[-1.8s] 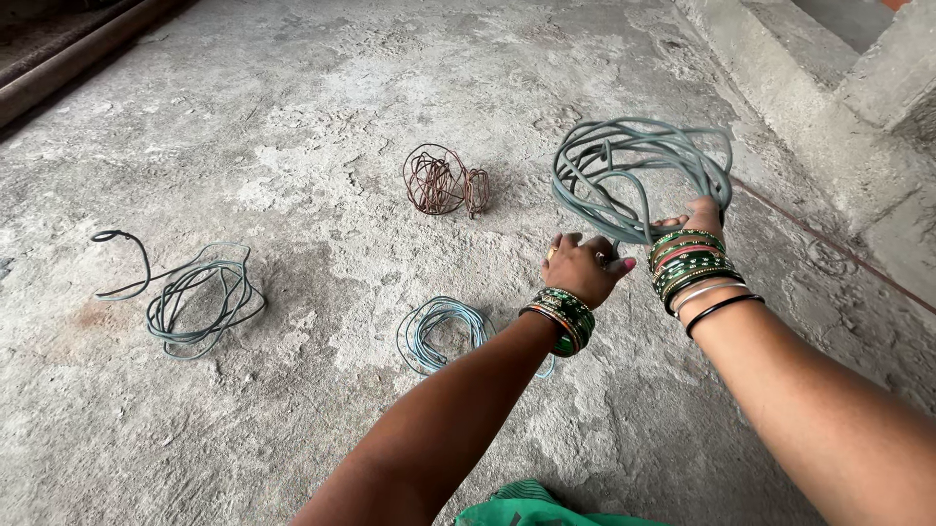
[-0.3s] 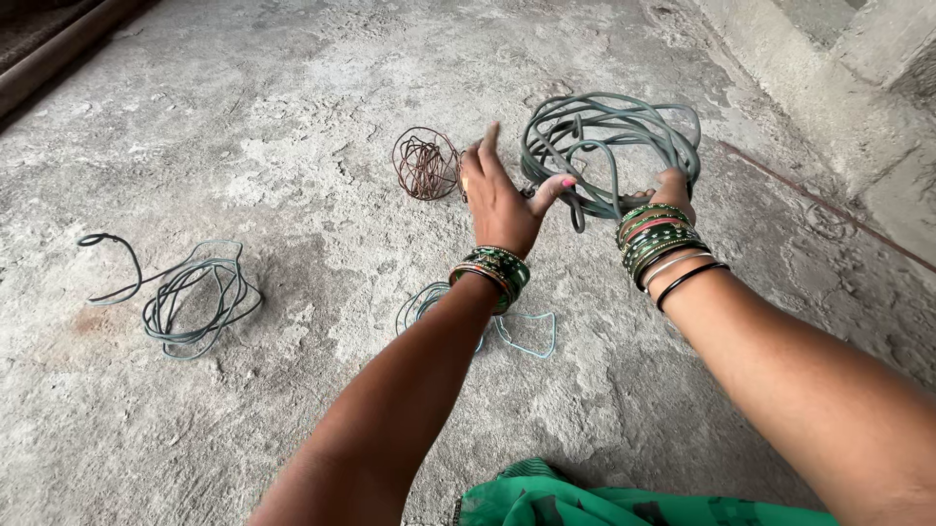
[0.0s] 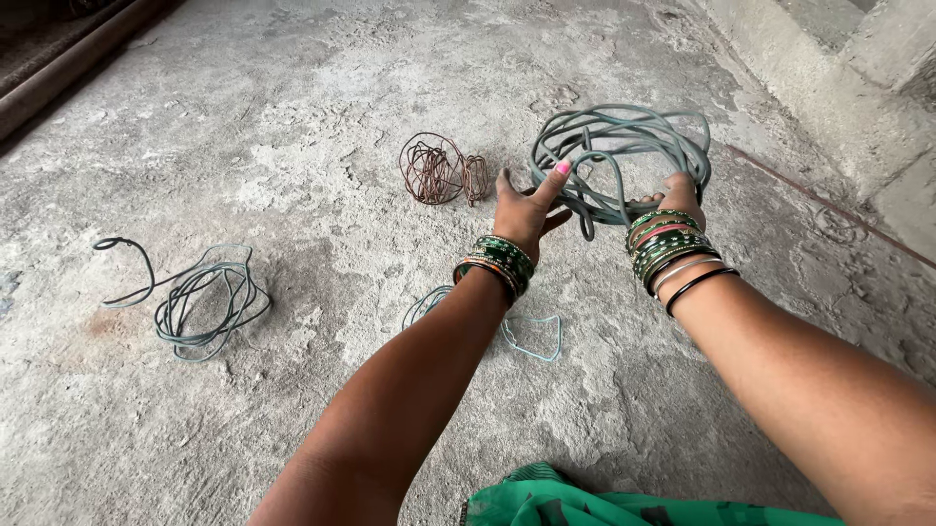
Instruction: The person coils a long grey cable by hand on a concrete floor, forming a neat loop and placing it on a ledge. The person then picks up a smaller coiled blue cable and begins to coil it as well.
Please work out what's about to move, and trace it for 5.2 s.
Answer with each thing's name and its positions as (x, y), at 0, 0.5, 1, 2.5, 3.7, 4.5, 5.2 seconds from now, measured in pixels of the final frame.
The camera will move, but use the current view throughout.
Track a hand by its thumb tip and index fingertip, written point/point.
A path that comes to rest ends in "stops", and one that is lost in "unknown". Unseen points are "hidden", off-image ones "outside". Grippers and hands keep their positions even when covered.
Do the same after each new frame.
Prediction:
thick grey cable coil: (620, 164) (627, 108) (739, 6) outside outside outside outside
left hand: (563, 167)/(513, 168) (572, 125)/(528, 116) outside outside outside outside outside
right hand: (672, 174)/(668, 191) (671, 126)/(657, 141) (784, 30)/(763, 50) outside outside outside outside

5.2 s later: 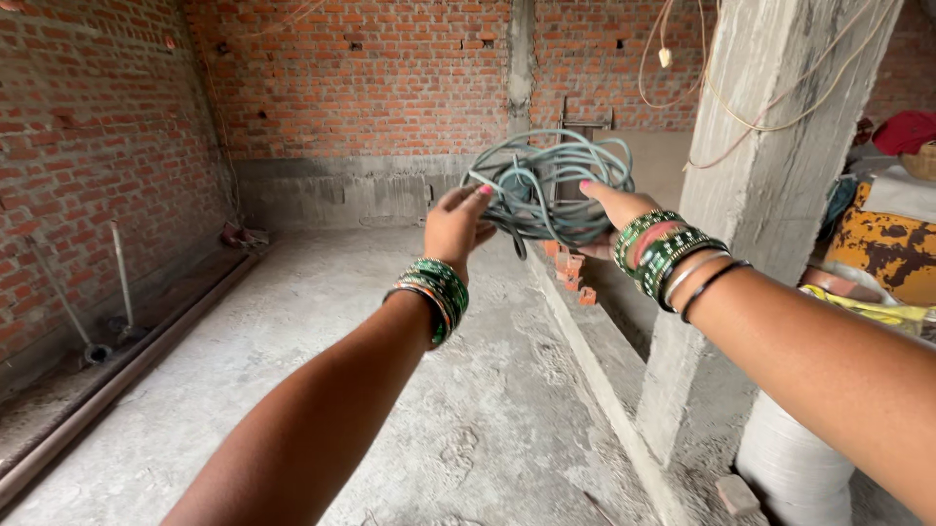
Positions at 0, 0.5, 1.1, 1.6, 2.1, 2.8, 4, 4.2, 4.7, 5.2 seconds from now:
thick grey cable coil: (548, 187) (536, 147) (504, 92) (490, 69) (480, 57) (462, 50) (458, 36) (459, 37) (463, 33) (470, 23)
left hand: (485, 187)/(484, 184) (480, 139)/(477, 139) (454, 86)/(457, 89) (449, 63)/(450, 66) (448, 52)/(448, 57) (436, 47)/(436, 51) (438, 34)/(440, 38) (439, 34)/(439, 37) (445, 30)/(446, 33) (454, 20)/(455, 23)
right hand: (585, 183)/(584, 203) (570, 142)/(568, 160) (535, 86)/(534, 104) (515, 64)/(516, 81) (502, 52)/(504, 65) (481, 45)/(486, 57) (472, 32)/(476, 40) (471, 33)/(474, 42) (474, 30)/(483, 40) (481, 20)/(486, 29)

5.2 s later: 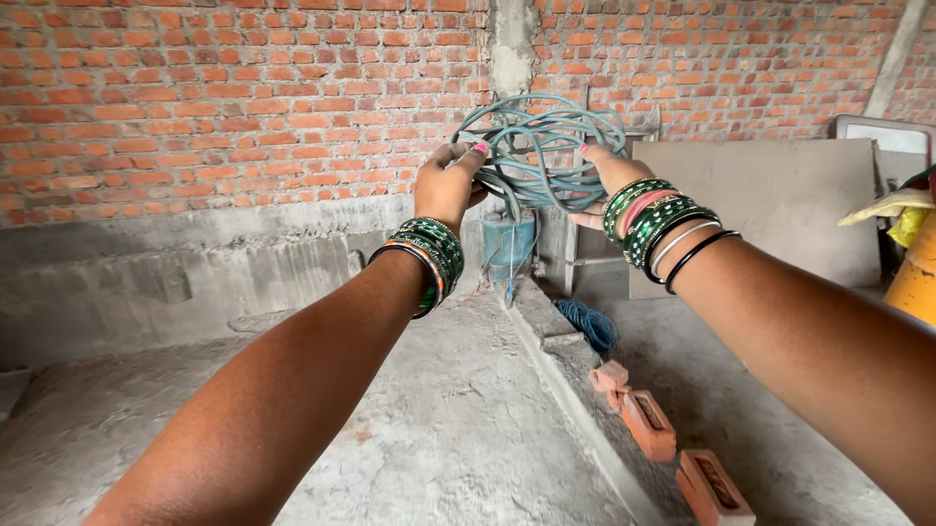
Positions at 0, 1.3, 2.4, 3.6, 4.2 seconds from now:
thick grey cable coil: (538, 152) (489, 63) (528, 38) (615, 94) (648, 143)
left hand: (480, 148)/(479, 151) (461, 63)/(463, 70) (512, 38)/(514, 44) (605, 95)/(608, 101) (632, 152)/(636, 154)
right hand: (585, 144)/(587, 163) (519, 62)/(526, 81) (555, 42)/(558, 55) (644, 101)/(645, 113) (667, 163)/(665, 176)

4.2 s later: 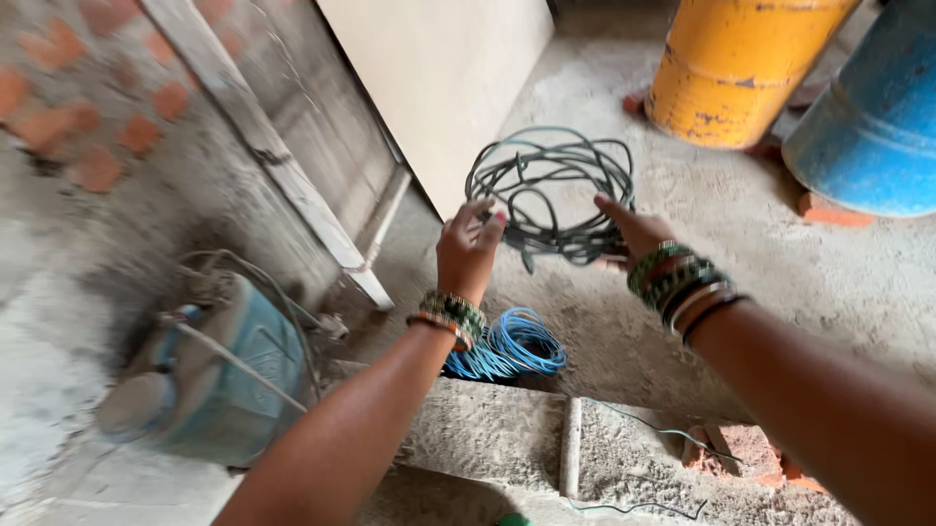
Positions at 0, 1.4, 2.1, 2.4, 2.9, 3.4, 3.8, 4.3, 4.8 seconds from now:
thick grey cable coil: (551, 193) (535, 338) (553, 350) (553, 350) (553, 350) (553, 350) hidden hidden hidden
left hand: (499, 219)/(491, 206) (535, 362)/(520, 345) (540, 339)/(533, 314) (551, 317)/(547, 295) (626, 271)/(629, 240) (741, 126)/(767, 62) outside unknown
right hand: (597, 203)/(602, 228) (558, 360)/(567, 356) (566, 330)/(572, 325) (578, 308)/(580, 302) (642, 245)/(642, 232) (857, 63)/(872, 30) outside unknown

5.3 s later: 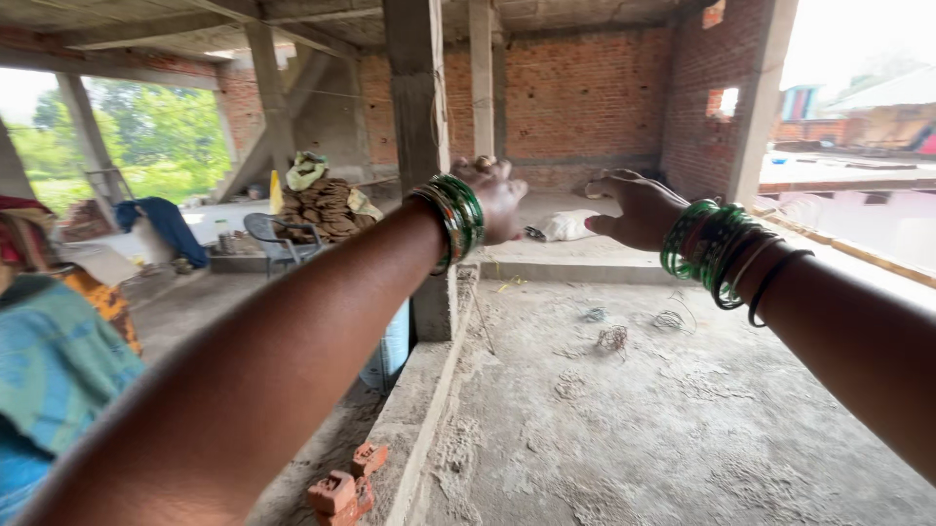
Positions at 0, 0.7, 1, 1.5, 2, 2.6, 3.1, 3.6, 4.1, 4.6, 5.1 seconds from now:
left hand: (520, 237)/(518, 191) (637, 208)/(636, 161) (652, 185)/(646, 144) (639, 171)/(635, 137) (633, 155)/(625, 129) (637, 137)/(629, 115) (626, 141)/(622, 121) (615, 136)/(611, 117) (611, 129)/(607, 111) (611, 121)/(606, 106) (622, 114)/(620, 98)
right hand: (586, 225)/(595, 185) (679, 212)/(680, 177) (686, 185)/(696, 150) (675, 159)/(696, 139) (660, 136)/(676, 127) (653, 126)/(666, 116) (645, 129)/(659, 124) (630, 123)/(642, 118) (628, 121)/(638, 118) (628, 116)/(638, 112) (637, 107)/(648, 102)

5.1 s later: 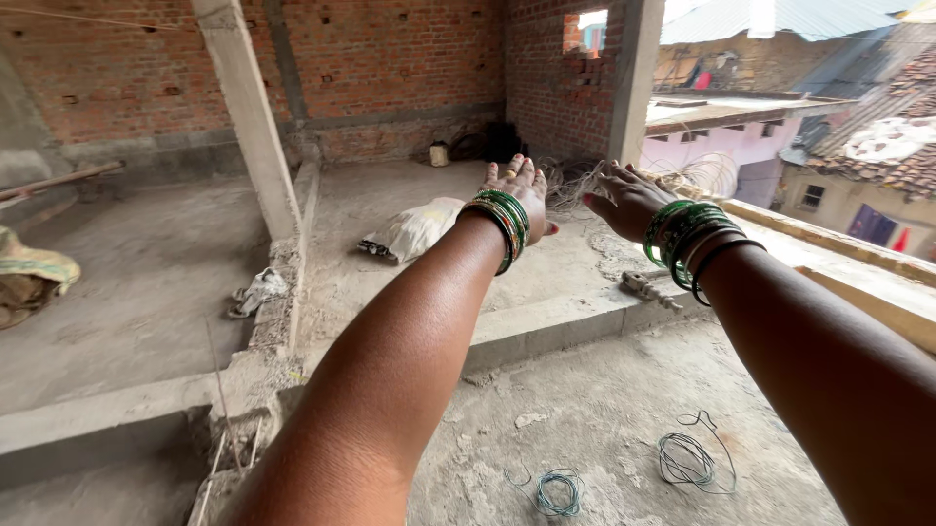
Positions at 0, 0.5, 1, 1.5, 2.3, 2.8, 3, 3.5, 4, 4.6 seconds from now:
left hand: (554, 224)/(539, 164) (533, 174)/(522, 121) (525, 129)/(514, 83) (515, 102)/(508, 64) (529, 72)/(532, 42) (544, 45)/(552, 21) (563, 28)/(569, 4) (620, 20)/outside (683, 27)/outside (650, 72)/(719, 23)
right hand: (583, 193)/(599, 167) (571, 144)/(590, 126) (547, 100)/(563, 86) (539, 82)/(558, 72) (555, 48)/(577, 43) (571, 20)/(592, 14) (584, 7)/(607, 1) (627, 0)/outside outside (668, 44)/(711, 39)

